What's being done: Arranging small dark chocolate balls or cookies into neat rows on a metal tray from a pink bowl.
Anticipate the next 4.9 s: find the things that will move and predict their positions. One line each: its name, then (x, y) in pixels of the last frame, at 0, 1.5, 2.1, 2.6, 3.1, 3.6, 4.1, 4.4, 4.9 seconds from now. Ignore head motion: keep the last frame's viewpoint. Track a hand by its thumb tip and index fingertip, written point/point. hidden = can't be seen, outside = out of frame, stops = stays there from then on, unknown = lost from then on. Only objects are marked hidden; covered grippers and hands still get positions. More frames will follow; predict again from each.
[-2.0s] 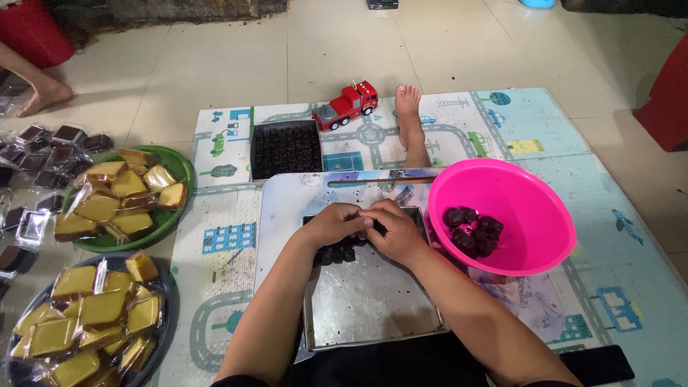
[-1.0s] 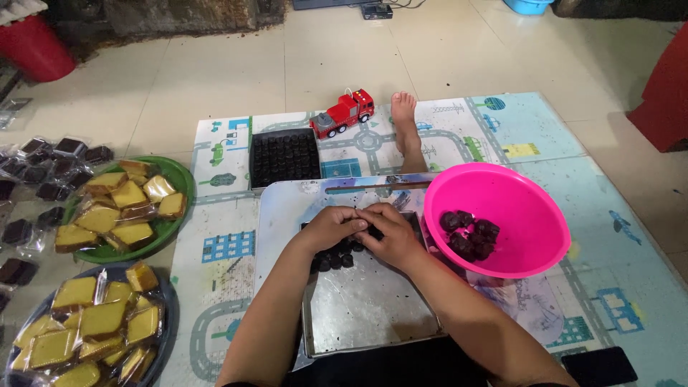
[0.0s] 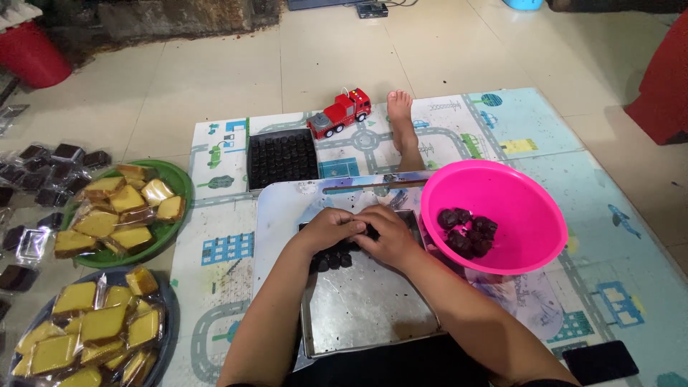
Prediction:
dark chocolate dough piece: (371, 231) (363, 214) (361, 217) (364, 217) (372, 223) (371, 223) (370, 223) (369, 226) (371, 234)
left hand: (363, 222)/(358, 236) (354, 211)/(361, 212) (354, 214)/(361, 212) (355, 215)/(359, 210) (357, 216)/(357, 217) (359, 217)/(359, 220) (359, 218)/(359, 225) (358, 218)/(358, 225) (360, 223)/(358, 231)
right hand: (355, 234)/(352, 216) (367, 220)/(364, 208) (368, 223)/(360, 210) (365, 224)/(364, 209) (359, 233)/(364, 210) (364, 228)/(362, 211) (364, 227)/(361, 209) (361, 229)/(359, 214) (356, 238)/(353, 216)

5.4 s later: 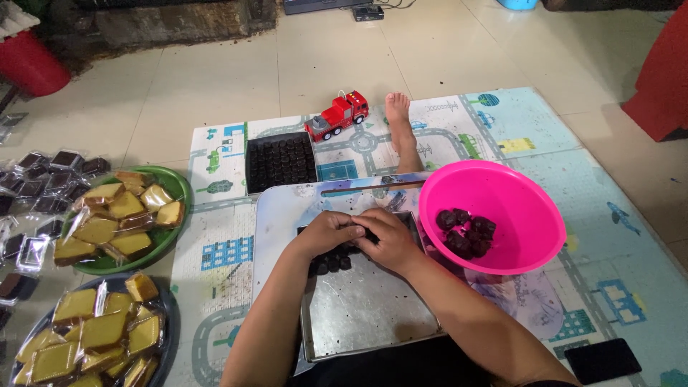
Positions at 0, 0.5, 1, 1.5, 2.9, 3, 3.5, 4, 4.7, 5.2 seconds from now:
dark chocolate dough piece: (370, 234) (371, 233) (370, 237) (372, 234) (365, 234) (360, 240) (356, 259) stops
left hand: (359, 228)/(361, 234) (360, 228)/(361, 233) (361, 226)/(360, 232) (362, 227)/(356, 239) (354, 213)/(359, 220) (340, 204)/(349, 200) (334, 201)/(346, 199) (344, 214)/(346, 211) (349, 215)/(351, 217) (353, 218)/(353, 220)
right hand: (355, 236)/(350, 216) (355, 236)/(354, 218) (351, 240)/(350, 220) (355, 239)/(357, 223) (353, 242)/(360, 224) (354, 253)/(358, 233) (355, 271)/(354, 251) (604, 300)/(581, 295) (474, 351)/(474, 335) (485, 354)/(479, 335)

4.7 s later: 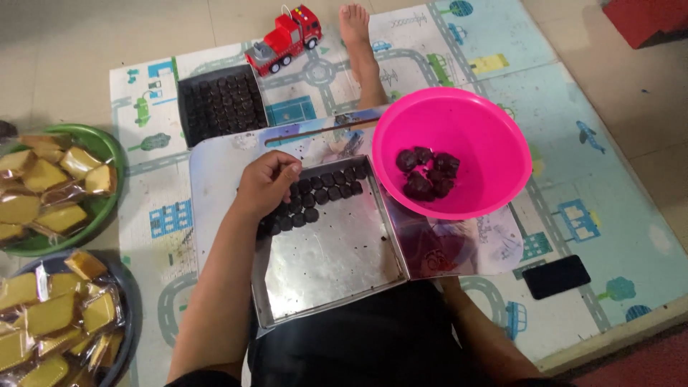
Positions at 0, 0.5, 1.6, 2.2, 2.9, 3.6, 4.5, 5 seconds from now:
white digital timer with blue buttons: hidden hidden (571, 157) (557, 177) (548, 189) hidden hidden hidden
right hand: (438, 282)/(439, 268) (448, 286)/(443, 269) (548, 172)/(618, 120) (500, 215)/(519, 213) (578, 189)/(564, 178) (589, 184)/(598, 182) (436, 202)/(438, 180) (444, 193)/(447, 185)

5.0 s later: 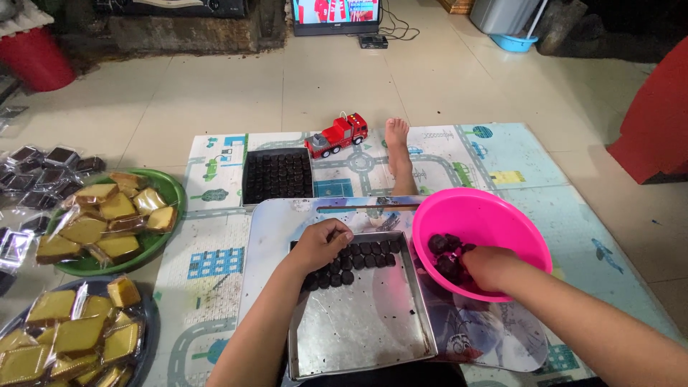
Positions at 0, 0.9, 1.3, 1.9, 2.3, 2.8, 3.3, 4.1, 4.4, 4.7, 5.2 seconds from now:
dark chocolate dough piece: hidden hidden hidden hidden hidden hidden (470, 257) (358, 230) (354, 233) stops
left hand: (346, 234)/(347, 239) (345, 234)/(347, 238) (345, 233)/(347, 238) (345, 234)/(348, 238) (345, 233)/(347, 238) (344, 234)/(346, 239) (343, 235)/(346, 239) (346, 236)/(347, 217) (347, 241)/(347, 220) stops
right hand: (471, 280)/(475, 274) (474, 284)/(477, 279) (476, 286)/(474, 288) (472, 287)/(470, 286) (477, 286)/(470, 285) (497, 257)/(489, 256) (480, 259)/(480, 250) (366, 233)/(363, 222) (361, 235)/(360, 223) stops

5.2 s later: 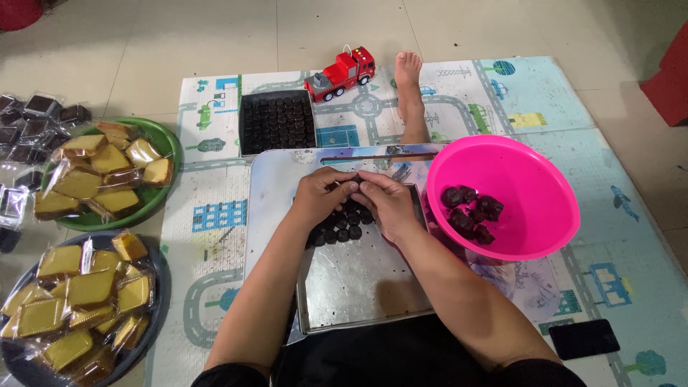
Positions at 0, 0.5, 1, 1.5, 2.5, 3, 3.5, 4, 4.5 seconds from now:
dark chocolate dough piece: (357, 181) (355, 182) (356, 180) (355, 179) (362, 194) (368, 194) (367, 199) stops
left hand: (353, 184)/(352, 172) (351, 181)/(352, 173) (357, 188)/(356, 168) (351, 182)/(352, 171) (353, 180)/(354, 195) (354, 181)/(353, 201) (358, 188)/(358, 198) (355, 189)/(351, 206) (353, 186)/(357, 200)
right hand: (364, 186)/(362, 173) (359, 187)/(360, 175) (366, 182)/(363, 174) (365, 184)/(363, 171) (351, 199)/(355, 177) (356, 195)/(356, 180) (355, 195)/(352, 181) (350, 200)/(352, 189) (347, 204)/(350, 185)

